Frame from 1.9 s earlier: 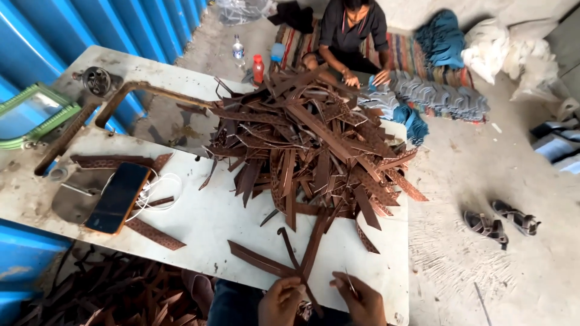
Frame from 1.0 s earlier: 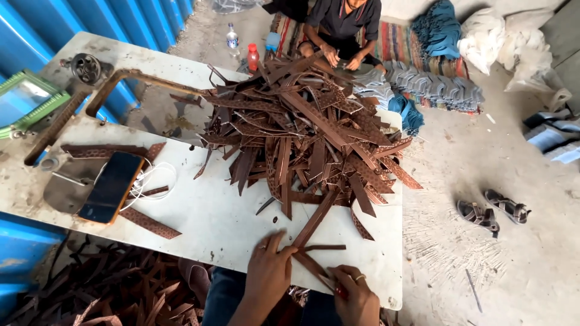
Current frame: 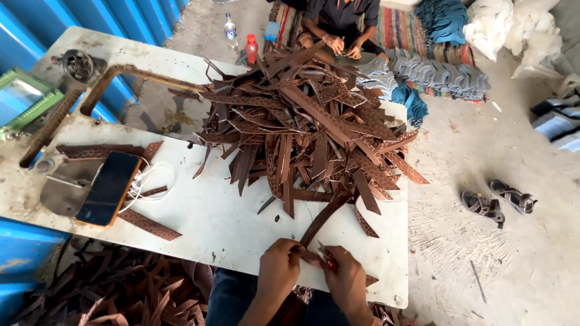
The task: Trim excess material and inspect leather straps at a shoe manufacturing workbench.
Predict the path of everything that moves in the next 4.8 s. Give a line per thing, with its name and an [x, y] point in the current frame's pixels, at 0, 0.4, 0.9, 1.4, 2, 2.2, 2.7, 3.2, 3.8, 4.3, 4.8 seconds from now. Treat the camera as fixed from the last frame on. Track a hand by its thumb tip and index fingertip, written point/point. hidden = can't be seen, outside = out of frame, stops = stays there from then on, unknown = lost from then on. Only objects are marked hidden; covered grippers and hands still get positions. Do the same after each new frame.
red-handled thread snips: [328, 258] [328, 266] [314, 259] [313, 260] [310, 258] [311, 257] [313, 259] [311, 256] [309, 254] [310, 258] [312, 260]
left hand: [298, 250]/[299, 248] [298, 250]/[299, 250] [299, 251]/[298, 251] [300, 253]/[298, 252] [297, 248]/[296, 250] [299, 248]/[297, 250] [294, 249]/[295, 251] [297, 250]/[296, 253] [302, 263]/[300, 255] [294, 251]/[295, 252] [291, 251]/[293, 252]
right hand: [325, 260]/[328, 250] [321, 264]/[323, 251] [315, 262]/[314, 254] [314, 261]/[310, 253] [313, 262]/[314, 252] [313, 262]/[313, 251] [313, 262]/[313, 253] [313, 258]/[313, 250] [312, 258]/[311, 248] [311, 262]/[310, 253] [313, 263]/[310, 254]

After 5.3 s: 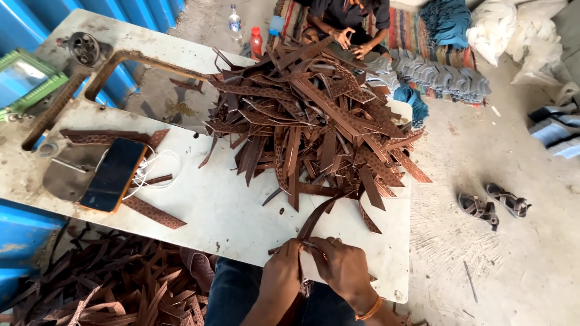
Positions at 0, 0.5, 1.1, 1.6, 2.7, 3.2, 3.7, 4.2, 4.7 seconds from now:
red-handled thread snips: [313, 246] [314, 249] [312, 248] [299, 250] [320, 271] [346, 128] [357, 261] [333, 240] [323, 260]
brown Y-shaped leather sandal strap: [302, 240] [301, 240] [299, 239] [288, 240] [298, 246] hidden hidden hidden hidden
brown Y-shaped leather sandal strap: [326, 109] [326, 109] [326, 109] [326, 109] [326, 109] [322, 100] [301, 234] [306, 238] [304, 238]
left hand: [297, 255]/[297, 247] [290, 242]/[291, 243] [283, 237]/[288, 244] [268, 244]/[278, 247] unknown
right hand: [311, 250]/[311, 240] [314, 254]/[314, 243] [310, 253]/[312, 242] [295, 251]/[295, 243] [306, 270]/[306, 257] [336, 130]/[356, 113] [350, 257]/[355, 248] [332, 246]/[328, 232] [321, 261]/[322, 249]

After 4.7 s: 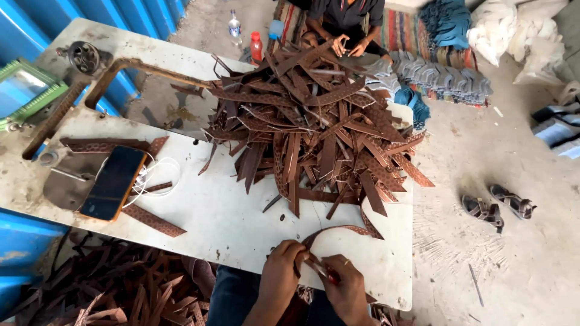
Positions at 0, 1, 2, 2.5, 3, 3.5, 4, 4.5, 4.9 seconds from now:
red-handled thread snips: [324, 270] [320, 260] [318, 256] [319, 260] [315, 258] stops
left hand: [305, 253]/[302, 250] [306, 250]/[302, 250] [303, 251]/[300, 246] [297, 248]/[296, 245] [293, 247]/[292, 246] [294, 249]/[294, 245] [292, 250]/[289, 247] [296, 254]/[291, 248] [285, 243]/[284, 243]
right hand: [322, 271]/[324, 258] [322, 265]/[322, 253] [317, 260]/[316, 247] [319, 264]/[319, 251] [319, 263]/[317, 253] [313, 257]/[311, 245] stops

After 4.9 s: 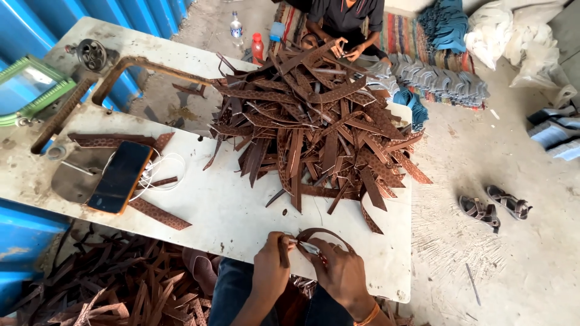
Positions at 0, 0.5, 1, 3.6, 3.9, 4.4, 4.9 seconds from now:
red-handled thread snips: [314, 251] [308, 244] [306, 247] [371, 240] [331, 282] [366, 278] [336, 251]
brown Y-shaped leather sandal strap: [339, 91] [339, 91] [339, 91] [339, 243] [313, 294] [317, 259] [297, 250]
left hand: [286, 238]/[285, 239] [283, 238]/[284, 238] [283, 239]/[284, 241] [271, 300]/[267, 291] [318, 296]/[299, 284] [306, 257]/[315, 256] [291, 248]/[293, 243]
right hand: [313, 255]/[311, 241] [311, 250]/[312, 244] [304, 253]/[309, 246] [356, 239]/[345, 239] [327, 285]/[319, 278] [342, 279]/[347, 265] [334, 260]/[334, 249]

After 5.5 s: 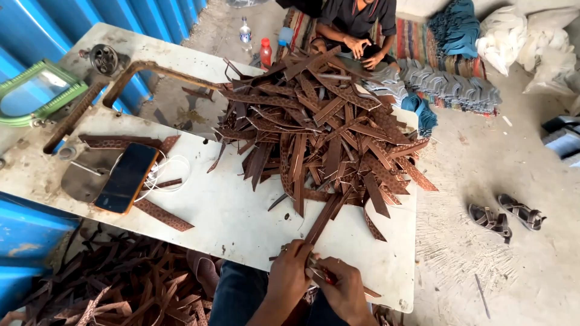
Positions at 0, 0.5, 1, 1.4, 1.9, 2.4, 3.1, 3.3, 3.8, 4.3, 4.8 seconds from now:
red-handled thread snips: [323, 273] [334, 268] [320, 262] [317, 257] [319, 257] [315, 255] [314, 256] [316, 259] [314, 254] [313, 260] [315, 263]
left hand: [310, 268]/[310, 248] [302, 253]/[302, 250] [302, 251]/[301, 249] [303, 251]/[301, 249] [303, 251]/[302, 249] [303, 272]/[303, 255] [305, 262]/[301, 251] [297, 249]/[298, 251] [301, 256]/[298, 252] [295, 248]/[296, 252] [304, 255]/[302, 250]
right hand: [319, 272]/[319, 263] [330, 271]/[333, 257] [324, 266]/[324, 255] [323, 263]/[321, 254] [324, 263]/[324, 253] [322, 260]/[320, 253] [320, 261]/[317, 253] [322, 262]/[319, 253] [317, 260]/[316, 253] [315, 264]/[314, 254] [314, 267]/[309, 257]

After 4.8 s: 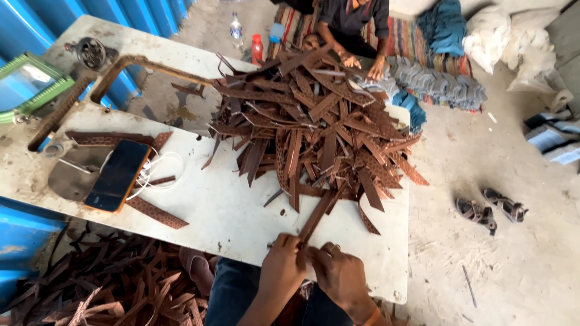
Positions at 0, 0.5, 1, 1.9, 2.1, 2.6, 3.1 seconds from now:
red-handled thread snips: [313, 256] [311, 254] [307, 248] [307, 249] [308, 250] [307, 251] [303, 248]
left hand: [302, 248]/[299, 244] [295, 252]/[294, 245] [296, 250]/[293, 247] [284, 242]/[284, 245] [289, 245]/[286, 248] [285, 243]/[284, 245] [284, 243]/[286, 247]

